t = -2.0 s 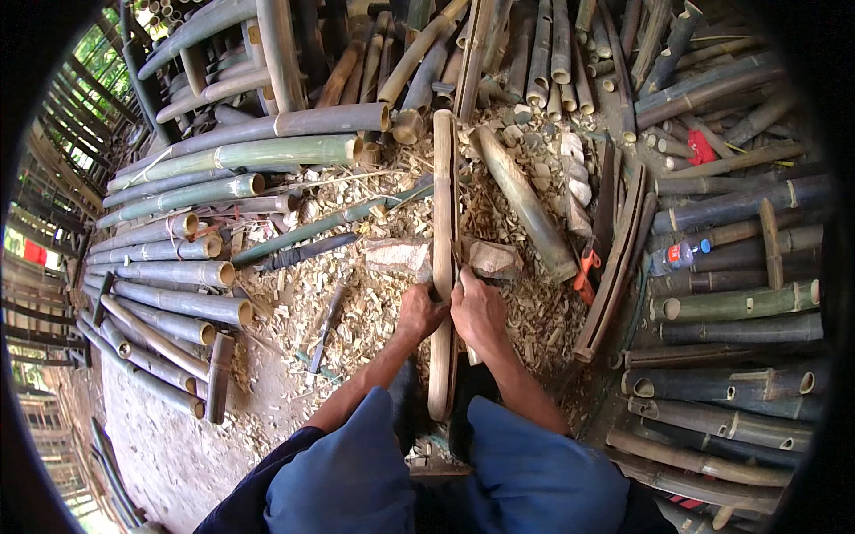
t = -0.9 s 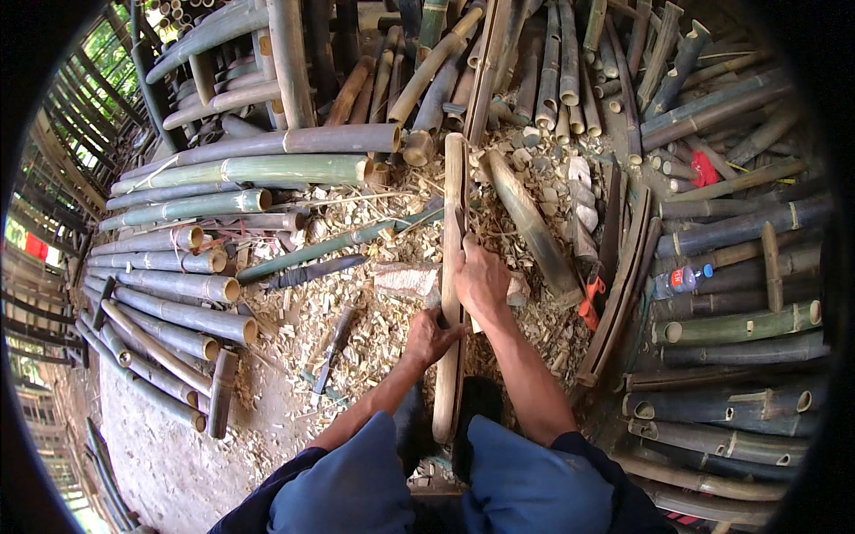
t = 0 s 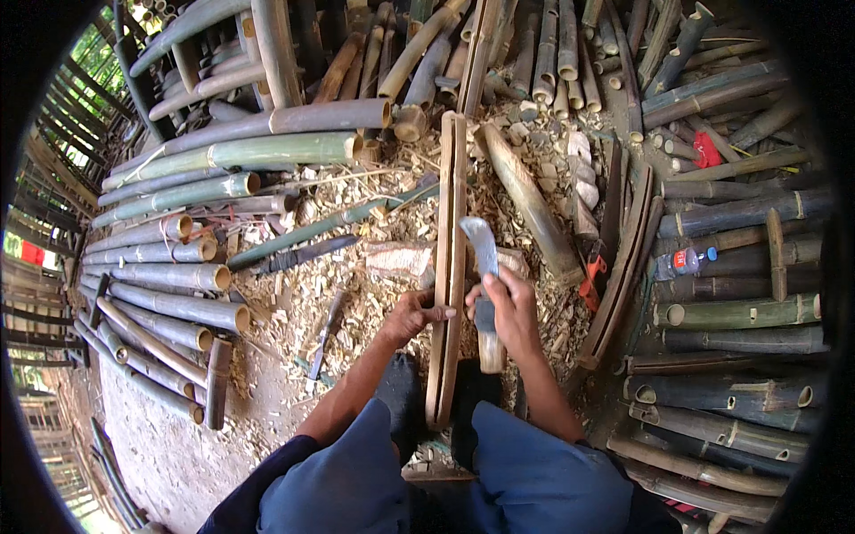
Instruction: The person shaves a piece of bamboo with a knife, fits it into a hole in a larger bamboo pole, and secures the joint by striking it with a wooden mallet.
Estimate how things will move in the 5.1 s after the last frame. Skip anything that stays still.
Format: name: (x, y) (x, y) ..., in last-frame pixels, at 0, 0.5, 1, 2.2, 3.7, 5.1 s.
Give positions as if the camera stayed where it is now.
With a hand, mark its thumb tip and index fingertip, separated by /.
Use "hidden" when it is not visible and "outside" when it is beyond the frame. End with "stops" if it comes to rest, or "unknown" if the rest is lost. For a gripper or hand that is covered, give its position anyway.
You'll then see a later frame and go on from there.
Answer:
slotted tan bamboo tube: (450, 267) (449, 269) (448, 269) (445, 268) (449, 269) (450, 314)
curved knife with wooden handle: (486, 294) (473, 329) (470, 293) (473, 318) (479, 241) (478, 316)
left hand: (453, 315)/(448, 301) (455, 312)/(450, 300) (457, 312)/(449, 301) (456, 308)/(436, 303) (463, 315)/(438, 316) (462, 339)/(446, 322)
right hand: (489, 274)/(477, 276) (471, 324)/(471, 322) (466, 272)/(465, 272) (473, 301)/(466, 304) (477, 218)/(473, 215) (472, 297)/(473, 299)

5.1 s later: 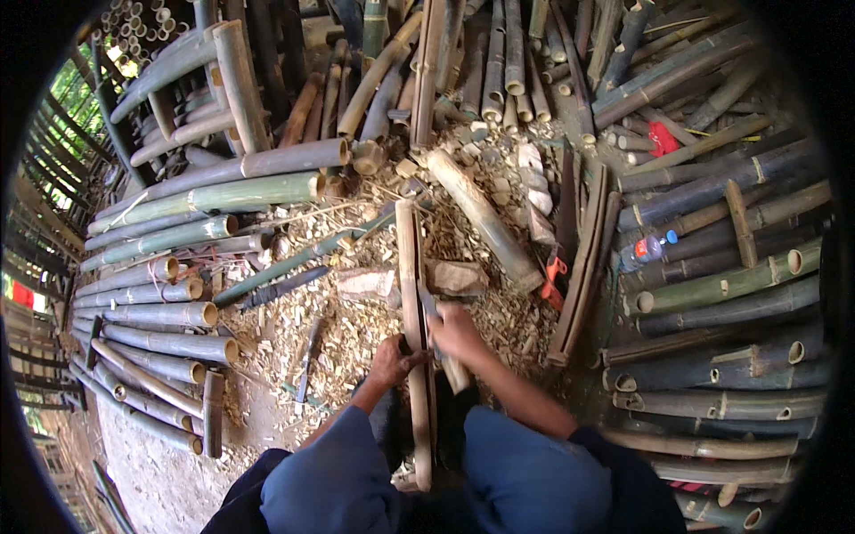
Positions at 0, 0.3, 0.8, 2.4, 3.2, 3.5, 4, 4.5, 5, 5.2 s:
slotted tan bamboo tube: (415, 336) (408, 347) (416, 343) (411, 257) (409, 311) stops
curved knife with wooden handle: (440, 334) (428, 340) (441, 310) (548, 353) (449, 368) (443, 367) (427, 323) (421, 252) (439, 231) (449, 324)
left hand: (430, 358)/(414, 345) (419, 364)/(414, 352) (425, 366)/(416, 358) (407, 260)/(425, 244) (414, 360)/(400, 349) (419, 363)/(410, 358) (418, 365)/(411, 359) (421, 367)/(411, 360) (420, 369)/(411, 357) (418, 359)/(409, 342)
right hand: (431, 317)/(434, 320) (419, 327)/(425, 329) (426, 290)/(426, 299) (557, 334)/(549, 334) (446, 352)/(436, 350) (441, 350)/(431, 348) (426, 304)/(420, 308) (418, 231)/(411, 233) (436, 213)/(428, 208) (443, 329)/(437, 319)

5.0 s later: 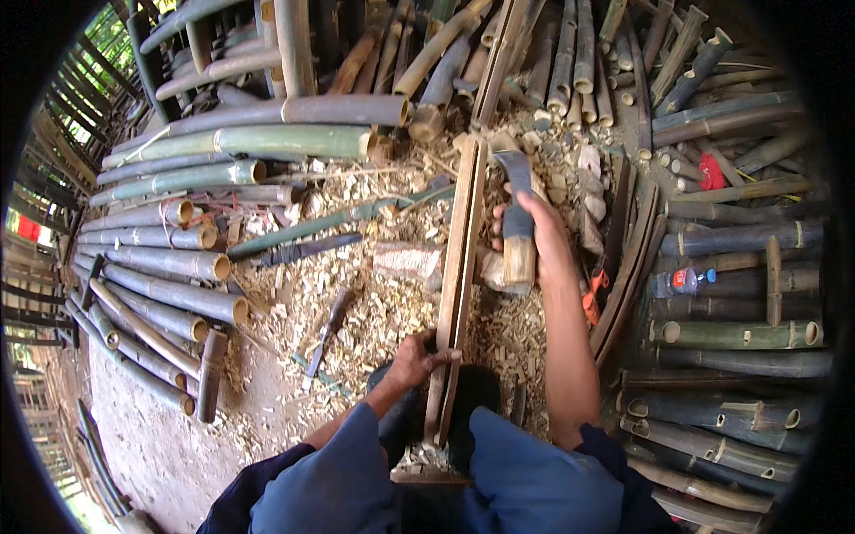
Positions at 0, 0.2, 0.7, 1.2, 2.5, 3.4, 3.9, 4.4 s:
curved knife with wooden handle: (517, 216) (506, 319) (482, 344) (467, 335) (474, 237) (479, 357) (483, 293) (484, 322)
right hand: (522, 196)/(508, 188) (501, 324)/(494, 310) (472, 367)/(488, 326) (457, 356)/(479, 317) (464, 236)/(487, 214) (472, 367)/(479, 344) (475, 294)/(479, 280) (474, 324)/(483, 305)

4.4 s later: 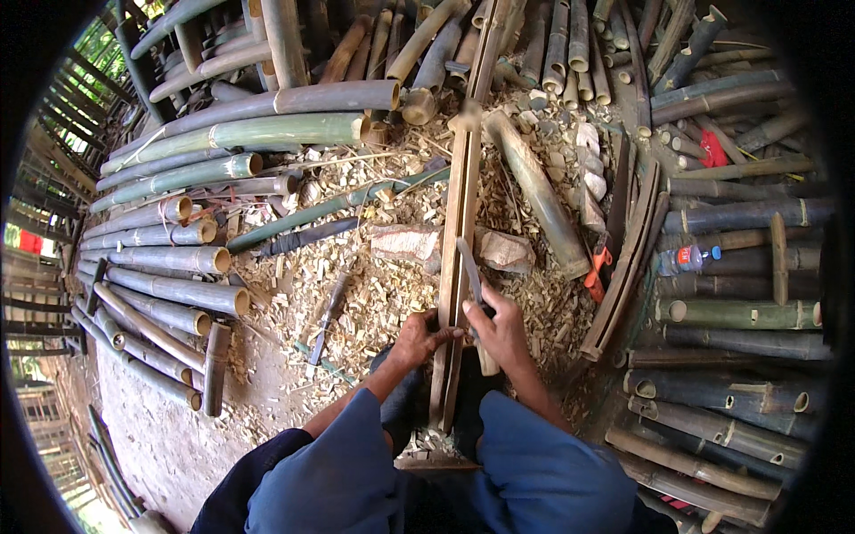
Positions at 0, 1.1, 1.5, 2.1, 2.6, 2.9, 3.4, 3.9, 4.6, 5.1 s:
slotted tan bamboo tube: (456, 270) (455, 269) (457, 269) (455, 269) (448, 274) (450, 275) (450, 272) (454, 271) (484, 163) (497, 171)
curved knife with wooden handle: (478, 302) (479, 211) (481, 196) (498, 235) (482, 348) (484, 308) (484, 202) (488, 220) (601, 317) (736, 380)
left hand: (461, 332)/(450, 324) (459, 332)/(449, 324) (463, 334)/(444, 327) (461, 333)/(447, 314) (459, 334)/(438, 324) (463, 333)/(439, 329) (461, 339)/(436, 330) (462, 340)/(438, 329) (488, 258)/(465, 190) (485, 266)/(463, 119)
right hand: (468, 304)/(476, 285) (469, 206)/(477, 192) (469, 183)/(479, 169) (482, 230)/(483, 219) (474, 345)/(471, 342) (477, 299)/(474, 296) (475, 188)/(472, 189) (474, 202)/(473, 204) (605, 298)/(593, 283) (752, 383)/(743, 327)

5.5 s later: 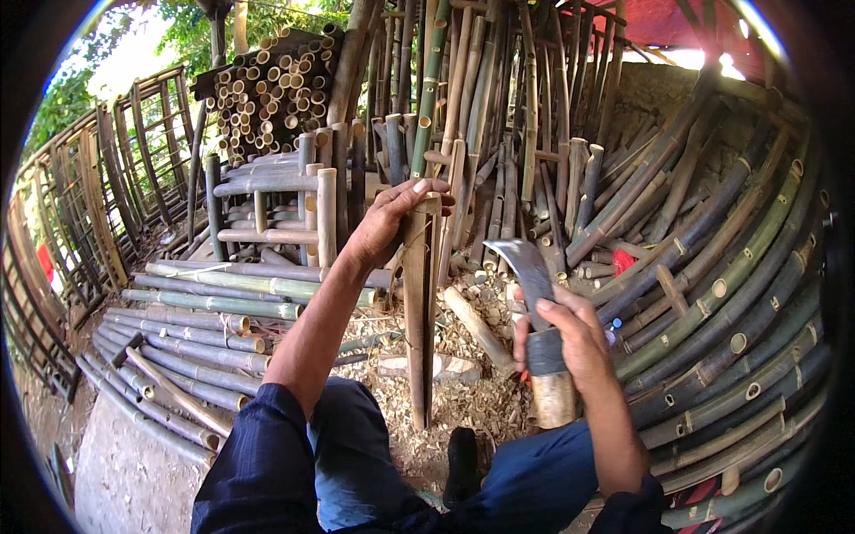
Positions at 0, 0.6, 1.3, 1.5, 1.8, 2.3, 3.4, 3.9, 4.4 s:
slotted tan bamboo tube: (421, 314) (420, 314) (366, 320) (356, 325) (349, 330) (375, 322) (351, 333) (373, 333) (398, 322)
curved knife with wooden handle: (541, 331) (492, 325) (449, 425) (468, 439) (454, 391) (399, 274) (443, 422) (563, 351) hidden
left hand: (422, 182)/(446, 186) (424, 187)/(449, 190) (312, 185)/(336, 183) (288, 205)/(308, 200) (277, 211)/(292, 214) (336, 195)/(354, 195) (274, 208)/(290, 210) (335, 206)/(332, 193) (379, 198)/(372, 187)
right hand: (544, 302)/(520, 296) (490, 294)/(467, 294) (445, 413)/(440, 416) (462, 429)/(457, 431) (453, 386)/(446, 390) (410, 282)/(384, 241) (452, 426)/(435, 411) (572, 359)/(562, 344) (536, 485)/(552, 467)

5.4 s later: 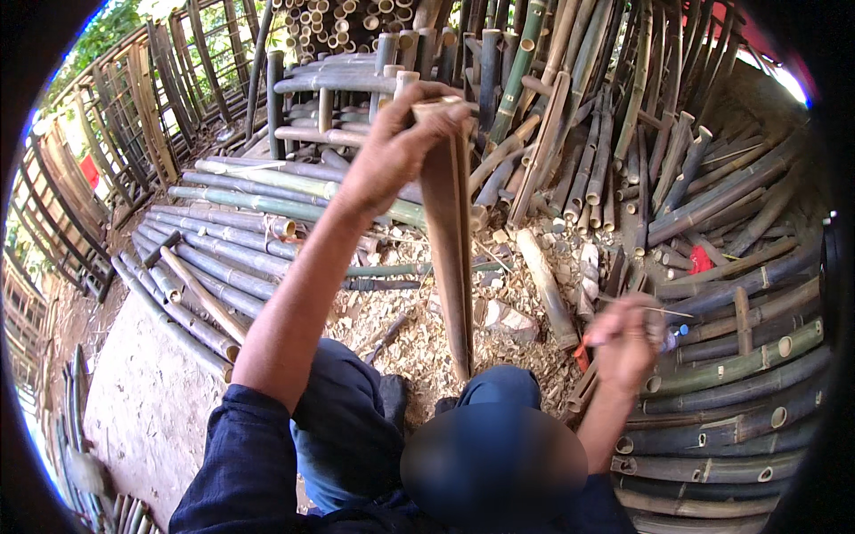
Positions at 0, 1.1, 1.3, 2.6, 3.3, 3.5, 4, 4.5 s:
slotted tan bamboo tube: (452, 254) (370, 198) (383, 210) (507, 304) (502, 307) (493, 300) (504, 314) (503, 326)
slender green bamboo pole: (407, 270) (417, 238) (416, 165) (737, 71) outside hidden outside (662, 16)
left hand: (458, 110)/(458, 103) (382, 168)/(355, 127) (423, 170)/(403, 124) (602, 263)/(558, 160) (609, 243)/(556, 146) (597, 227)/(544, 140) (619, 232)/(571, 153) (622, 242)/(572, 143)
right hand: (635, 310)/(623, 302) (405, 249)/(404, 239) (443, 193)/(455, 175) unknown

